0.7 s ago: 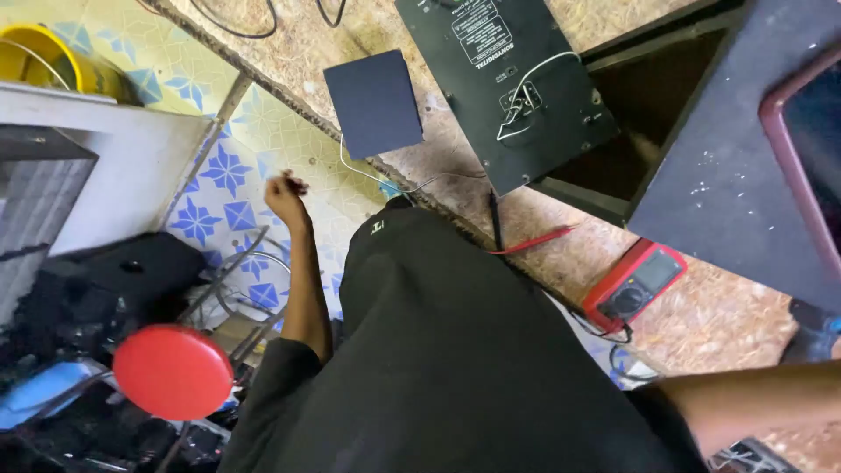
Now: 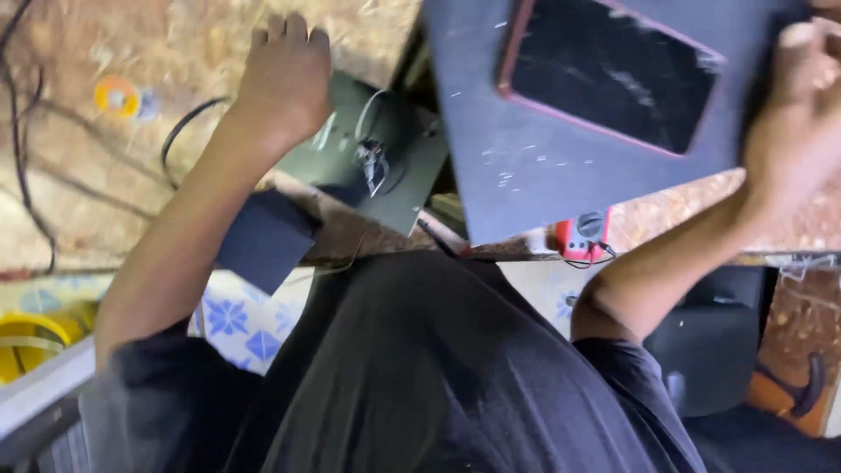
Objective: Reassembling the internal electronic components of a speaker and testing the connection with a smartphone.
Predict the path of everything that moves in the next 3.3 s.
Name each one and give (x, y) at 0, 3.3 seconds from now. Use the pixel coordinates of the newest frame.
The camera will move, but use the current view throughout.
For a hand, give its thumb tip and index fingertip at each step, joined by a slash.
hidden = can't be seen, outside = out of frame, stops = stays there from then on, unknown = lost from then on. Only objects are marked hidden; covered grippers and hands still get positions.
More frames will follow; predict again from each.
speaker back panel with circuit board: (361, 145) (296, 113)
left hand: (312, 86)/(311, 54) (163, 106)/(158, 90)

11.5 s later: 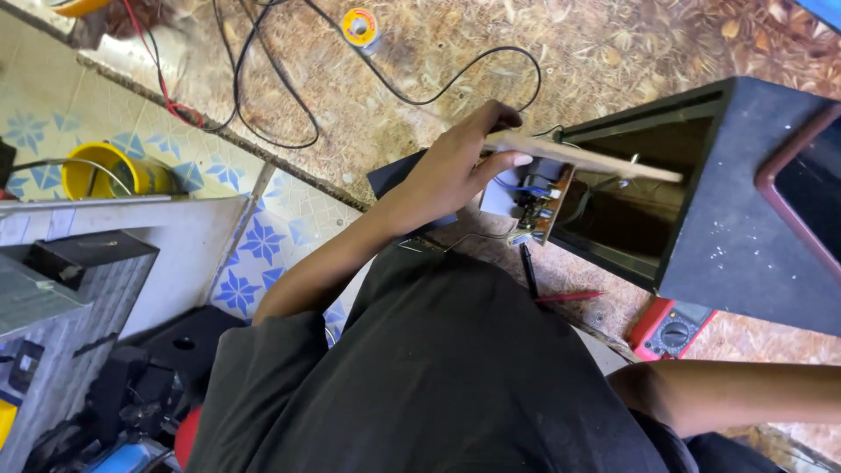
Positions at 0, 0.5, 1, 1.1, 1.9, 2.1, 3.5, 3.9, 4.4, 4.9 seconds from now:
speaker back panel with circuit board: (565, 168) (575, 147) (572, 134) (573, 133) (541, 165) (540, 168) (529, 191) (527, 182) (566, 160) (568, 172)
left hand: (521, 157)/(518, 131) (512, 138)/(509, 119) (498, 132)/(488, 127) (498, 131)/(490, 127) (463, 153)/(481, 157) (479, 157)/(496, 151) (547, 145)/(548, 154) (545, 141)/(545, 147) (545, 220)/(575, 177) (571, 197)/(553, 185)

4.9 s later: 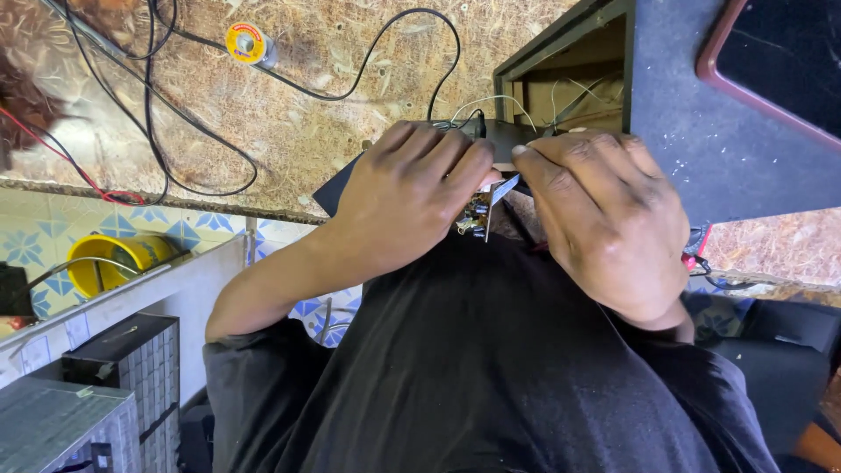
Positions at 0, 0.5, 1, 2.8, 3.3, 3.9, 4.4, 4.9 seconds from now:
speaker back panel with circuit board: (484, 145) (417, 75) (363, 57) hidden (401, 94) (411, 113) (397, 111) (409, 121)
left hand: (498, 168)/(476, 162) (323, 55)/(344, 52) (215, 14)/(211, 33) unknown
right hand: (522, 165)/(521, 152) (538, 175)/(583, 112) (547, 160)/(574, 115) (573, 151)/(581, 126) (576, 154)/(578, 133) (628, 282)/(627, 297) (485, 219)/(467, 193) (485, 195)/(498, 125)

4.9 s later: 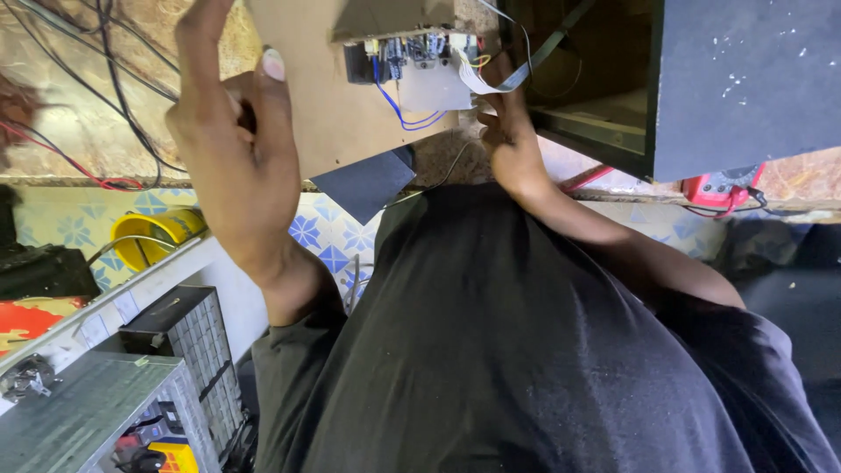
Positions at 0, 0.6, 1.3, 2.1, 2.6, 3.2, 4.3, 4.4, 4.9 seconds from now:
speaker back panel with circuit board: (368, 72) (369, 79) (397, 55) (402, 68) (400, 67) stops
red speaker wire with white plug: hidden hidden hidden (538, 96) (506, 73) (503, 63) (506, 64) (507, 67) (514, 71)
left hand: (263, 51)/outside (268, 54)/outside (307, 53)/outside (329, 65)/outside (320, 65)/outside (318, 66)/outside (332, 63)/outside stops
right hand: (493, 143)/(502, 56) (486, 111)/(491, 54) (519, 96)/(498, 72) (529, 90)/(518, 67) (506, 86)/(494, 85) (509, 78)/(497, 94) (507, 77)/(511, 77) (507, 76)/(514, 76) (515, 77)/(516, 78)

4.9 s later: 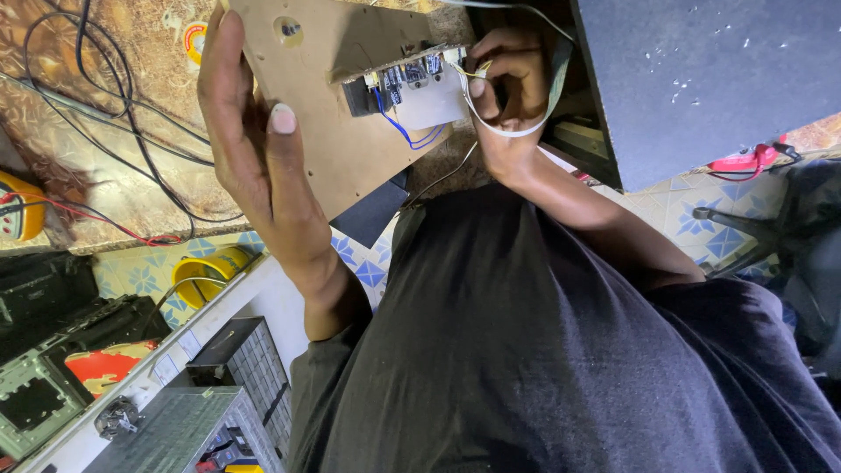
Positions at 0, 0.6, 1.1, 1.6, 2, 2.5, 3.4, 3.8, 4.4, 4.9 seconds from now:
speaker back panel with circuit board: (346, 99) (351, 95) (368, 84) (372, 75) (380, 65) (379, 66) (377, 71) (377, 73) (355, 72) (345, 72)
red speaker wire with white plug: (480, 70) (472, 62) (478, 50) (482, 42) (486, 38) (471, 40) (474, 41) (478, 42) (482, 33) (482, 33)
left hand: (279, 111)/(225, 29) (285, 110)/(229, 24) (296, 101)/(244, 18) (300, 99)/(246, 13) (315, 89)/(260, 6) (313, 89)/(260, 9) (305, 96)/(255, 12) (306, 95)/(256, 11) (285, 93)/(235, 17) (275, 93)/(223, 20)
right hand: (481, 76)/(485, 75) (476, 71)/(477, 72) (476, 71)/(478, 72) (473, 67)/(479, 72) (470, 68)/(479, 68) (471, 64)/(468, 41) (474, 68)/(475, 39) (476, 63)/(481, 43) (478, 178)/(491, 90) (502, 134)/(494, 103)

